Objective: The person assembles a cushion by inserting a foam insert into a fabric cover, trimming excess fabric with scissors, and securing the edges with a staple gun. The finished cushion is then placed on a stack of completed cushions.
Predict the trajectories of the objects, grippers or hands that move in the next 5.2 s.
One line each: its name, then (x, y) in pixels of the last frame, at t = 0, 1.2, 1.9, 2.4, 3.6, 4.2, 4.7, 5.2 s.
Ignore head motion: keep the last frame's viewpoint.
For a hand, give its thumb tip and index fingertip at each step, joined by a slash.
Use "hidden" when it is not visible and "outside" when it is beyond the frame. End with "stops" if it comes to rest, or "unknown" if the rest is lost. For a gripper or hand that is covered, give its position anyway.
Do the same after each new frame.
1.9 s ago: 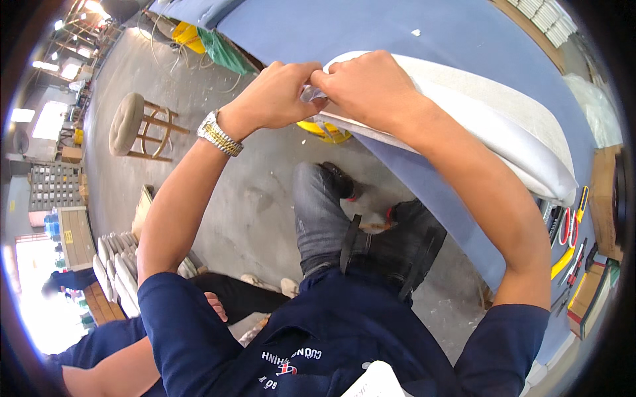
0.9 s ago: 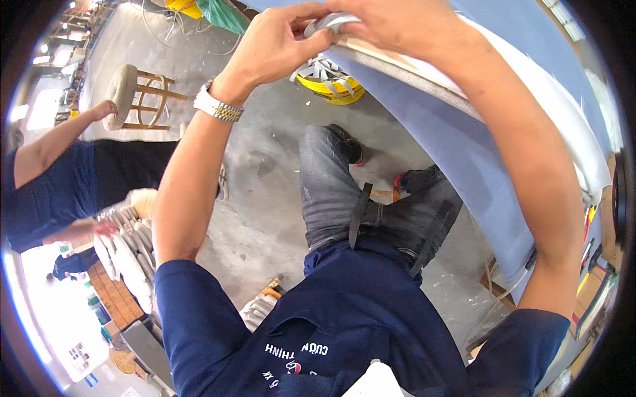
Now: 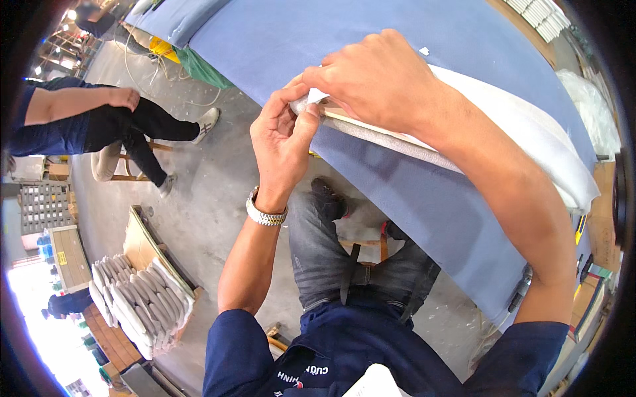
light grey fabric cushion: (477, 129) (464, 117) (458, 123) (459, 133) (469, 131) (492, 120) (475, 116) (468, 134)
yellow and blue screwdriver: (579, 229) (579, 229) (579, 229) (579, 229) hidden (541, 84) outside (265, 38)
left hand: (311, 108)/(309, 88) (332, 116)/(320, 88) (334, 128)/(322, 98) (306, 124)/(301, 101) (336, 105)/(330, 85) (322, 79)/(308, 72) (315, 82)/(307, 75) (308, 103)/(299, 94)
right hand: (328, 94)/(322, 84) (338, 116)/(332, 93) (348, 123)/(340, 100) (338, 173)/(342, 144) unknown

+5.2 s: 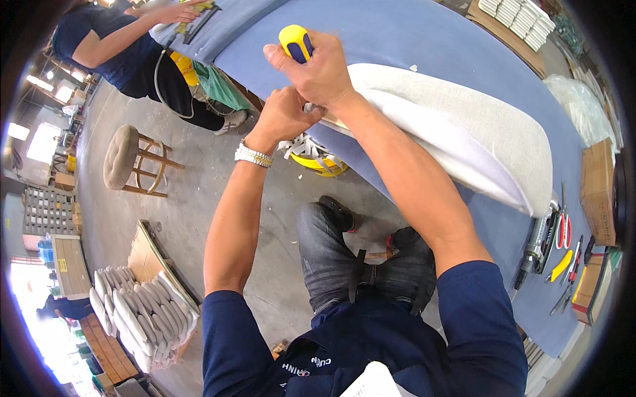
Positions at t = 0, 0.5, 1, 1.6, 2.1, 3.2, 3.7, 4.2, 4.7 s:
light grey fabric cushion: (452, 129) (449, 131) (444, 134) (445, 128) (444, 131) (441, 160) (426, 154) (413, 154) (446, 74)
yellow and blue screwdriver: (298, 52) (291, 67) (304, 101) (302, 73) (317, 61) (566, 229) stops
left hand: (320, 111)/(312, 105) (321, 108)/(310, 106) (324, 105)/(318, 98) (320, 110)/(318, 96) (329, 114)/(329, 96) (362, 152)/(361, 137) (348, 95)/(334, 74) (331, 102)/(322, 105) outside/(339, 17)
right hand: (264, 51)/(278, 52) (263, 70)/(276, 73) (278, 47)/(294, 60) (277, 45)/(293, 62) (299, 45)/(316, 57) (515, 136)/(519, 127) (519, 167)/(509, 158) (505, 172)/(495, 171) (549, 170)/(522, 151)

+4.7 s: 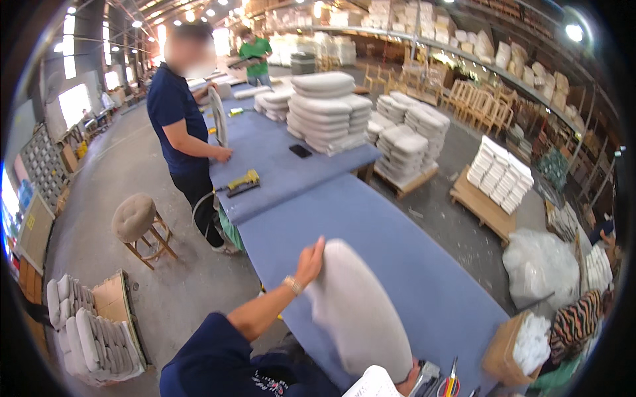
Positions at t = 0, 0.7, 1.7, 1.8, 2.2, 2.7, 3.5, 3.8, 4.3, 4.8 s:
light grey fabric cushion: (360, 313) (354, 315) (357, 312) (359, 311) (351, 304) (380, 312) outside (125, 364) (95, 378) outside
left hand: (322, 242)/(321, 257) (348, 303)/(356, 316) (387, 280)/(378, 266) (388, 278)/(379, 261) (380, 272)/(381, 265) (368, 280)/(410, 262) outside (84, 367)/(92, 380) outside outside
right hand: (410, 363)/(404, 349) (361, 328)/(366, 323) (348, 322)/(367, 321) (363, 322)/(365, 319) (360, 308)/(361, 307) (362, 353)/(373, 348) (197, 396)/(211, 395) (162, 387)/(177, 387) (104, 352)/(111, 357) unknown

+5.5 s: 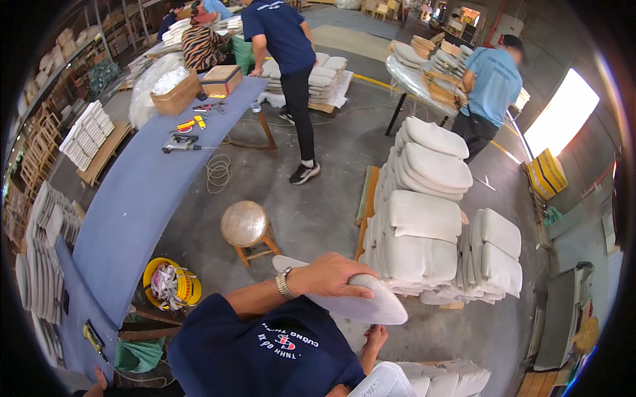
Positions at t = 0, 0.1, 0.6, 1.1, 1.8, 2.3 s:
light grey fabric cushion: (343, 293) (369, 299) (468, 320) (445, 320) (431, 252) (431, 252)
left hand: (368, 297)/(373, 277) (391, 300)/(397, 280) (465, 329)/(478, 316) (487, 262)/(488, 268) (368, 245)/(362, 247) (384, 242)/(370, 248)
right hand: (380, 321)/(372, 324) (385, 314)/(376, 314) (430, 336)/(421, 334) (439, 324)/(426, 322) (410, 347)/(407, 352) (401, 372)/(396, 372)

